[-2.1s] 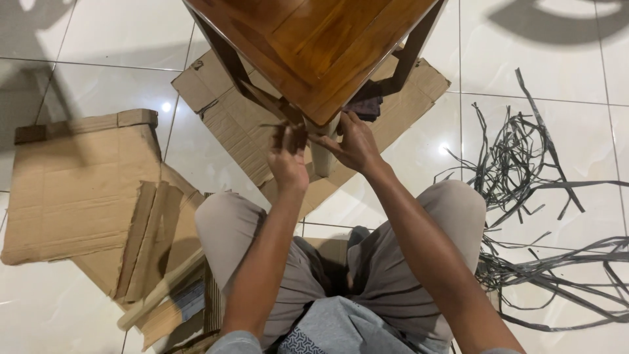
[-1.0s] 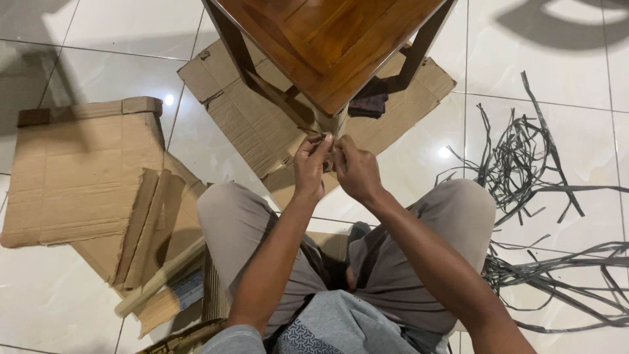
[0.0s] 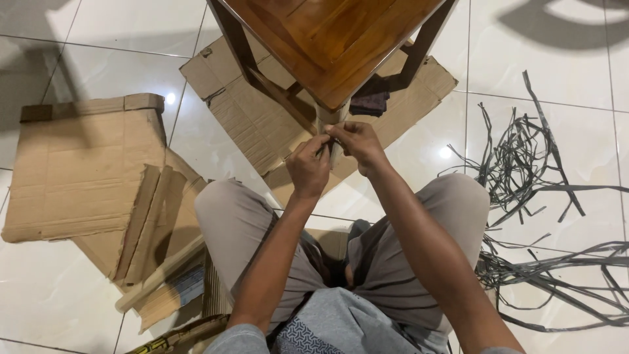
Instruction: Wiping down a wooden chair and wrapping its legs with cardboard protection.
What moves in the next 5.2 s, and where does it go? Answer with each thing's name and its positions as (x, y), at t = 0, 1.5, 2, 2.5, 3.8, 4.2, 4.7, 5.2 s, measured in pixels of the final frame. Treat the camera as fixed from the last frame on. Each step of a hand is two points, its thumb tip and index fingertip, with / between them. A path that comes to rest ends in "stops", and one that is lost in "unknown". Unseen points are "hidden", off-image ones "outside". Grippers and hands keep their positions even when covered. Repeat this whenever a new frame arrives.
black plastic tie string: (330, 138) (325, 136) (325, 130) (327, 127) (329, 119) (329, 121) (331, 117) (331, 124)
left hand: (326, 145)/(330, 138) (312, 132)/(318, 135) (319, 132)/(322, 128) (323, 133)/(321, 130) (314, 127)/(315, 115) (313, 127)/(316, 109) (315, 137)/(325, 129) (314, 138)/(325, 129)
right hand: (327, 129)/(332, 137) (332, 137)/(331, 138) (331, 134)/(332, 135) (333, 134)/(331, 134) (346, 124)/(344, 119) (340, 135)/(336, 128) (348, 119)/(345, 111) (339, 134)/(335, 127)

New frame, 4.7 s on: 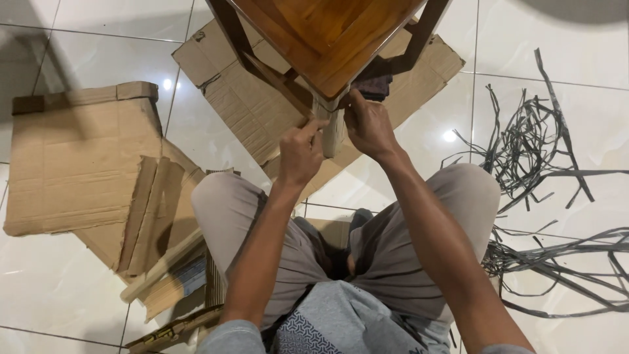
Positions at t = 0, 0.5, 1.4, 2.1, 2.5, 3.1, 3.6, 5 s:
right hand: (348, 112)/(344, 103) (338, 128)/(334, 120) (329, 125)/(327, 124) (328, 125)/(328, 123) (330, 127)/(326, 126) (326, 126)/(326, 126) (329, 124)/(332, 122) (329, 124)/(327, 119)

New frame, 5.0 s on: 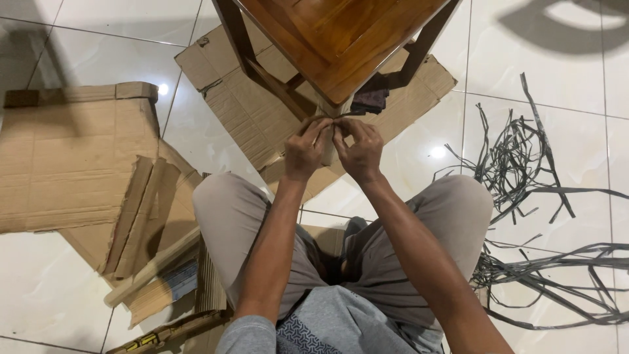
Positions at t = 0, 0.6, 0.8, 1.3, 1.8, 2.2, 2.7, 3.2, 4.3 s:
black plastic tie string: (336, 118) (338, 117) (339, 118) (335, 119) (335, 122) (340, 120) (347, 122) (361, 118) (361, 118)
left hand: (327, 125)/(332, 121) (330, 124)/(327, 120) (329, 125)/(326, 122) (326, 124)/(324, 121) (322, 121)/(325, 117) (321, 117)/(326, 114) (341, 122)/(329, 121) (373, 167)/(367, 169) (383, 198)/(379, 197)
right hand: (337, 127)/(336, 122) (333, 128)/(333, 121) (333, 129)/(332, 123) (331, 130)/(333, 122) (341, 128)/(344, 126) (346, 131)/(348, 130) (347, 142)/(347, 139) (376, 174)/(374, 170) (398, 202)/(401, 194)

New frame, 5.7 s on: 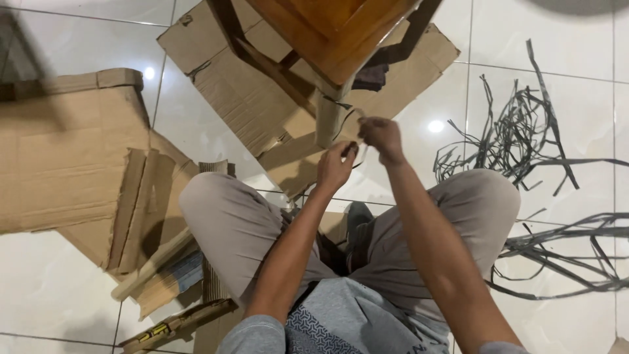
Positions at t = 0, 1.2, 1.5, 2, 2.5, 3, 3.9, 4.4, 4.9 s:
black plastic tie string: (354, 120) (356, 101) (352, 119) (336, 117) (333, 120) (330, 127) (329, 114) stops
left hand: (352, 150)/(353, 149) (312, 111)/(314, 114) (326, 118)/(328, 119) (330, 119)/(331, 124) (334, 117)/(332, 123) (335, 120)/(333, 123) (327, 127)/(328, 119) (324, 120)/(327, 119) (324, 112)/(326, 113)
right hand: (360, 120)/(359, 123) (355, 94)/(355, 101) (358, 114)/(353, 114) (343, 119)/(340, 120) (337, 129)/(332, 126) (334, 133)/(332, 134) (336, 110)/(338, 112) stops

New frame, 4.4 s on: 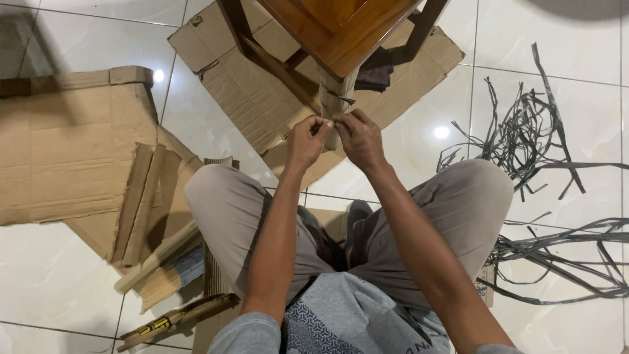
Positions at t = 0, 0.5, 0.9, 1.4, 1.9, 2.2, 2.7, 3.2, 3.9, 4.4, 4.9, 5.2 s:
left hand: (327, 126)/(329, 125) (327, 118)/(329, 119) (330, 119)/(330, 119) (335, 129)/(334, 126) (324, 121)/(326, 123) (314, 120)/(315, 106) (315, 120)/(317, 106) (323, 127)/(332, 120) (326, 124)/(326, 125) (323, 111)/(329, 117) (330, 113)/(330, 114) (334, 111)/(332, 114)
right hand: (339, 123)/(334, 119) (339, 121)/(338, 118) (342, 121)/(338, 117) (347, 123)/(345, 119) (351, 114)/(355, 112) (353, 107)/(358, 108) (353, 115)/(355, 112) (341, 122)/(340, 116) (335, 124)/(334, 121) (339, 123)/(335, 120) stops

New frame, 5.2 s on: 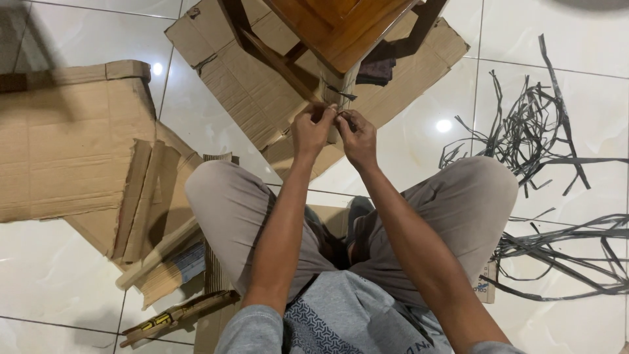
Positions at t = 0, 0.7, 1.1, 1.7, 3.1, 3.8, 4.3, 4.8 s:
black plastic tie string: (336, 110) (336, 109) (341, 106) (340, 112) (339, 113) (324, 105) stops
black plastic tie string: hidden hidden hidden hidden hidden hidden (444, 162) (434, 151)
left hand: (332, 110)/(331, 112) (332, 110)/(333, 116) (330, 109)/(333, 114) (335, 114)/(334, 115) (343, 113)/(328, 108) (359, 149)/(353, 149) (376, 171)/(370, 169) (379, 170)/(376, 168)
right hand: (338, 118)/(335, 118) (340, 115)/(340, 112) (339, 119)/(336, 110) (337, 122)/(338, 114) (337, 140)/(339, 137) (394, 167)/(400, 163) (433, 182)/(440, 177) (428, 166)/(430, 163)

